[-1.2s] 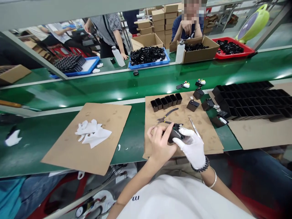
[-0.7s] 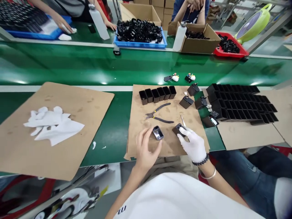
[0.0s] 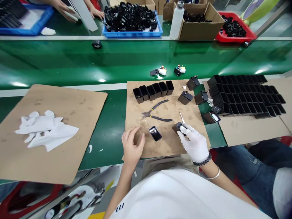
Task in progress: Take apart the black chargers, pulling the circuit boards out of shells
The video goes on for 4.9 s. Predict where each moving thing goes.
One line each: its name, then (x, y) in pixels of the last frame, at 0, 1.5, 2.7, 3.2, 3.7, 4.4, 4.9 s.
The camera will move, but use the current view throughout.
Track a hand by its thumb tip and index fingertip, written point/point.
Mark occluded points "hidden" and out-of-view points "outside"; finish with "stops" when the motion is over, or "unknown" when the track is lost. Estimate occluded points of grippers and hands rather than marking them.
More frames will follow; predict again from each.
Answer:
black charger: (179, 128) (203, 120) (176, 109) stops
black charger shell: (155, 133) (155, 133) (155, 133) (155, 133) (155, 133) (154, 132) (173, 159)
circuit board with plug cap: (161, 71) (161, 71) (117, 69) (105, 61) (137, 135) (138, 139) (138, 139)
circuit board with plug cap: (180, 70) (180, 70) hidden (137, 64) (173, 133) (173, 123) (190, 146)
left hand: (142, 133)/(141, 128) (140, 133)/(141, 130) (123, 68)/(118, 64) (112, 66)/(105, 61) (142, 138)/(133, 124) (163, 139)/(151, 125) (187, 171)/(175, 143)
right hand: (180, 131)/(178, 127) (205, 121)/(186, 123) unknown

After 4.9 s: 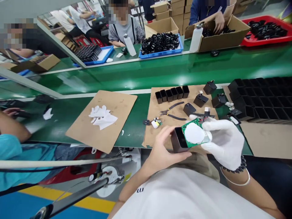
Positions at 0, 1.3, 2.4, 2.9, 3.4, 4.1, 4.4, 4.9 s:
black charger shell: (180, 140) (177, 146) (175, 146) (174, 145) (173, 140) (173, 150) (174, 148) (179, 134)
circuit board with plug cap: (195, 133) hidden hidden hidden hidden (172, 144) (173, 143) hidden
left hand: (192, 153)/(183, 129) (189, 161)/(183, 130) (188, 160)/(183, 129) (187, 161)/(182, 128) (183, 152)/(179, 127) (167, 172)/(182, 148) (172, 169)/(183, 148) (182, 140)/(179, 128)

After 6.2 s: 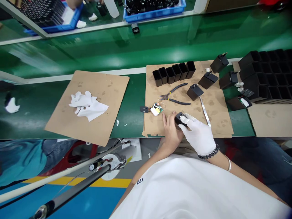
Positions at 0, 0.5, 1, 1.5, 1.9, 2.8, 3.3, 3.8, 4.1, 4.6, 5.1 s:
black charger shell: (181, 120) (183, 118) (186, 116) (184, 119) (188, 119) (189, 103) (179, 113) (180, 118) (177, 121) (148, 91) (148, 90)
left hand: (182, 123)/(179, 114) (176, 124)/(175, 116) (181, 115)/(188, 113) (180, 118)/(185, 116) (172, 116)/(175, 111) (168, 118)/(168, 116) (175, 126)/(166, 110) (181, 125)/(178, 111) (183, 124)/(178, 112) (154, 95)/(145, 86) (161, 112)/(155, 105)
right hand: (182, 122)/(179, 117) (183, 121)/(179, 116) (185, 121)/(183, 117) (183, 124)/(180, 120) (186, 122)/(183, 119) (194, 100)/(185, 101) (180, 118)/(186, 111) (179, 120)/(182, 113) (191, 113)/(190, 110) (188, 114)/(186, 110) (191, 71)/(183, 58)

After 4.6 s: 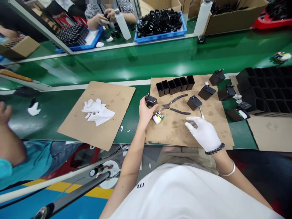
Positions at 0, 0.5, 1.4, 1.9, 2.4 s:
circuit board with plug cap: (158, 117) (158, 118) (165, 124) stops
black charger shell: (191, 82) (188, 80) (177, 123) stops
circuit board with plug cap: (282, 58) (282, 58) (256, 54) (249, 52) (202, 129)
left hand: (157, 104)/(149, 96) (162, 120)/(157, 113) (170, 130)/(164, 117) (166, 101)/(168, 92) (186, 86)/(188, 79)
right hand: (188, 123)/(186, 119) (190, 84)/(184, 73) (245, 51)/(246, 44) (241, 41)/(246, 48) (206, 130)/(189, 128)

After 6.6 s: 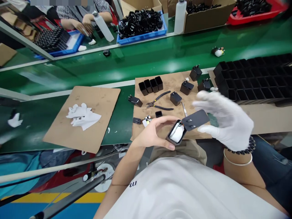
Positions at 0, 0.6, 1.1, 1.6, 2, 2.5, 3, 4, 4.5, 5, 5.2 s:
black charger shell: (176, 134) (180, 123) (179, 121) (179, 121) (181, 120) (179, 119) (183, 119) (181, 118) (182, 115) (175, 102) (169, 100)
circuit board with plug cap: (177, 132) (184, 123) hidden hidden hidden hidden hidden hidden hidden hidden hidden
left hand: (177, 151)/(181, 121) (184, 130)/(181, 116) (180, 125)/(178, 116) (166, 137)/(167, 131) (174, 132)/(175, 121) (176, 131)/(175, 117) (172, 130)/(169, 118) (172, 129)/(178, 117) (152, 137)/(155, 135) (120, 129)/(121, 127) (118, 130)/(120, 128)
right hand: (195, 129)/(203, 95) (186, 122)/(187, 119) (180, 123)/(180, 118) (181, 123)/(179, 119) (179, 123)/(177, 118) (178, 123)/(176, 119) (180, 121)/(179, 116) (181, 120)/(179, 116) (183, 112)/(184, 111) (179, 101)/(175, 99) (173, 98)/(168, 99)

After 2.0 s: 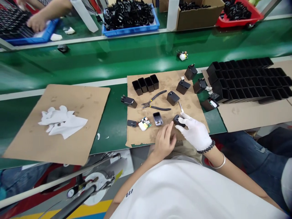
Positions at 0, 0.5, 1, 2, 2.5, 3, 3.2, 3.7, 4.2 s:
black charger shell: (179, 120) (177, 120) (182, 119) (179, 119) (180, 115) (174, 102) (169, 102) (175, 108) (177, 114)
left hand: (173, 134)/(174, 122) (174, 132)/(174, 118) (171, 131)/(168, 119) (171, 131)/(177, 118) (151, 141)/(155, 139) (112, 135)/(114, 132) (111, 136)/(113, 133) (111, 136)/(114, 134) (113, 75)/(114, 69)
right hand: (177, 124)/(175, 118) (177, 124)/(174, 119) (179, 122)/(178, 117) (179, 120)/(177, 116) (182, 113)/(182, 112) (179, 102)/(174, 100) (174, 100)/(168, 100) (175, 112)/(178, 105) (178, 116)/(177, 115)

